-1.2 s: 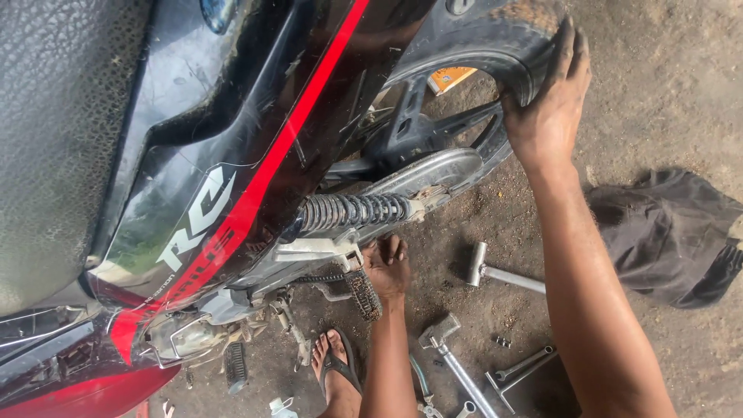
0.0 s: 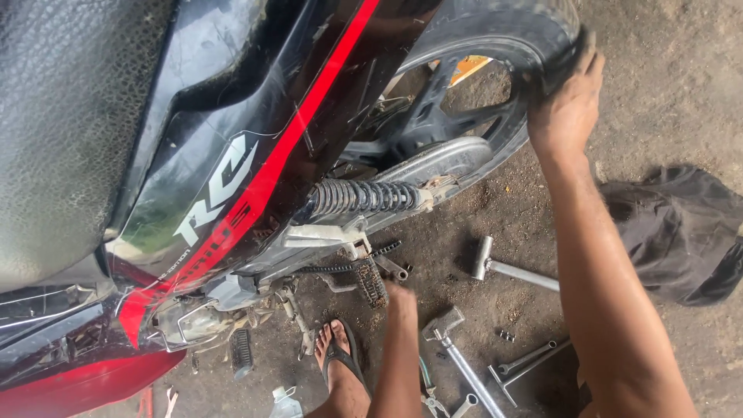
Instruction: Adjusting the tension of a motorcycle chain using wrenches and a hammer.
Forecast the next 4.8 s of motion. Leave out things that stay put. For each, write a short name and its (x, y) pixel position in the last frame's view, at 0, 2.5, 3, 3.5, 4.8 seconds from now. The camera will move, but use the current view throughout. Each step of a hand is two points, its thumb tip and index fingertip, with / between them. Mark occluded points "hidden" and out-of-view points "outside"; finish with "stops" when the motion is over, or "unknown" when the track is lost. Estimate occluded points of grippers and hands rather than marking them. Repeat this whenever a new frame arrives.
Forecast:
motorcycle drive chain: (342, 266) (344, 251) (330, 255) (327, 256) (338, 251)
left hand: (372, 270)/(373, 271) (365, 251)/(354, 258) (359, 255)/(358, 246) (350, 261)/(351, 255) (365, 249)/(351, 254)

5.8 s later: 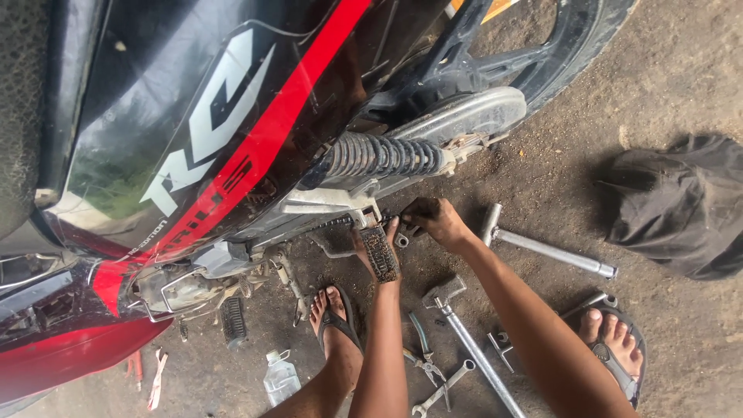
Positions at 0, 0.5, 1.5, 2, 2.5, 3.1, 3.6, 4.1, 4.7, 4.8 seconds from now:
motorcycle drive chain: (346, 219) (346, 220) (345, 223) (367, 212) (365, 211) (304, 236) stops
dark cloth rag: (676, 207) (676, 207) (676, 207) (676, 207) (676, 207) (676, 207) (680, 191) (447, 230) (412, 264) (426, 237)
left hand: (384, 220)/(355, 223) (393, 216)/(367, 219) (396, 224)/(388, 221) (394, 209)/(383, 213) (393, 193)/(385, 192) (424, 222)/(407, 222) (411, 255)/(392, 247) (428, 250)/(421, 241) (382, 270)/(383, 265) (424, 267)/(408, 257)
right hand: (404, 218)/(404, 216) (488, 150)/(493, 132) (517, 123)/(514, 106) (443, 177)/(444, 173) (418, 167)/(422, 169) (470, 189)/(473, 185) (643, 203)/(690, 178) (437, 265)/(433, 272) (423, 310)/(434, 298) (427, 306)/(433, 297)

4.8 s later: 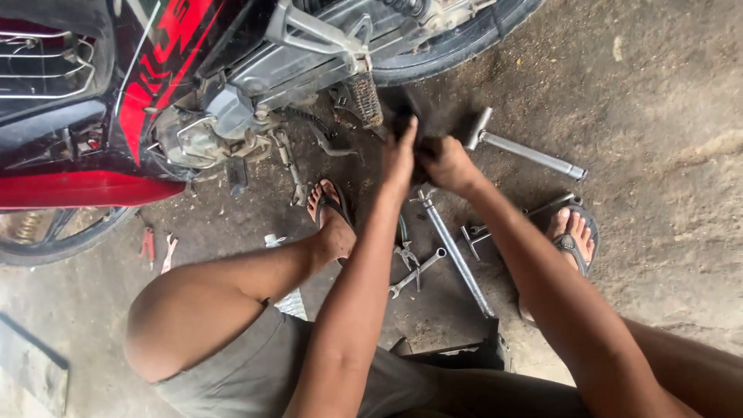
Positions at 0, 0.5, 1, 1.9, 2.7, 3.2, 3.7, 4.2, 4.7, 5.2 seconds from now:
dark cloth rag: (420, 125) (422, 159) (411, 163) stops
thin T-handle socket wrench: (525, 217) (521, 220) (542, 88) outside outside outside outside outside outside outside
left hand: (410, 116)/(399, 121) (436, 138)/(419, 148) (515, 103)/(519, 87) outside outside outside stops
right hand: (408, 147)/(416, 147) (477, 247)/(481, 239) (530, 88)/(543, 72) outside outside outside outside outside outside outside

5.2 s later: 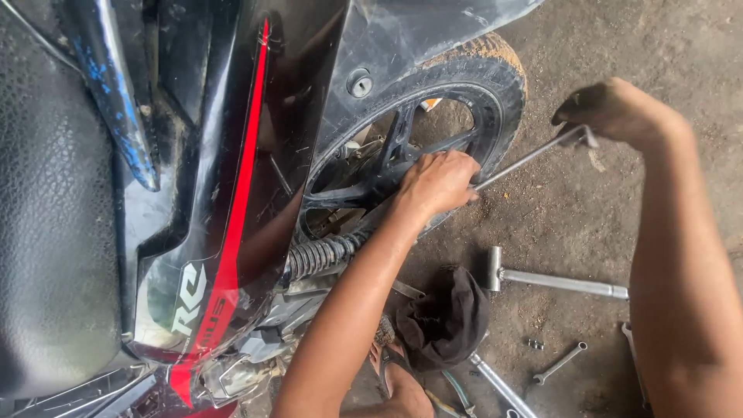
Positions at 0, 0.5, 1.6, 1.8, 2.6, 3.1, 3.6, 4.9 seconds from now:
right hand: (561, 110)/(550, 117) (554, 108)/(555, 95) (576, 118)/(571, 112) (588, 120)/(575, 111) (586, 129)/(584, 119) (589, 119)/(573, 112) (593, 123)/(578, 114) (591, 116)/(577, 110)

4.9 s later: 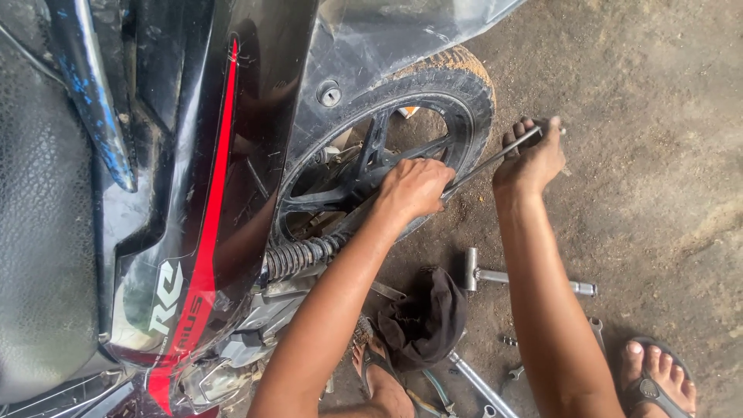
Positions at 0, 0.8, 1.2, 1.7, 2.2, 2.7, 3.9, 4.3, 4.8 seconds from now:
left hand: (435, 206)/(440, 183) (447, 206)/(443, 193) (451, 203)/(444, 190) (448, 203)/(441, 194) stops
right hand: (550, 122)/(538, 116) (529, 146)/(502, 149) (407, 278)/(415, 236) (412, 264)/(411, 225) (408, 265)/(409, 228) (552, 121)/(561, 133) (553, 118)/(546, 120) (549, 115)/(528, 117) (453, 232)/(444, 233)

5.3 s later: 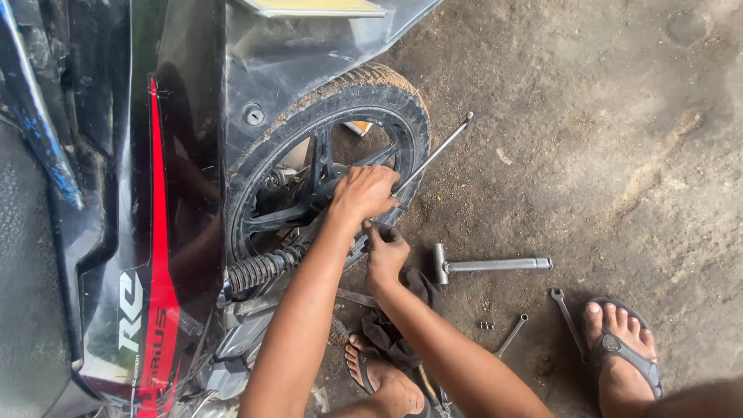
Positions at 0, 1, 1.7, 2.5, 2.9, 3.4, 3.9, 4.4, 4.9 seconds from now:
right hand: (366, 221)/(370, 226) (409, 213)/(407, 222) (445, 107)/(471, 97) (377, 244)/(372, 235) (372, 239)/(368, 235) (448, 100)/(455, 105) (456, 99)/(435, 110) (468, 108)/(460, 96) (448, 116)/(440, 128)

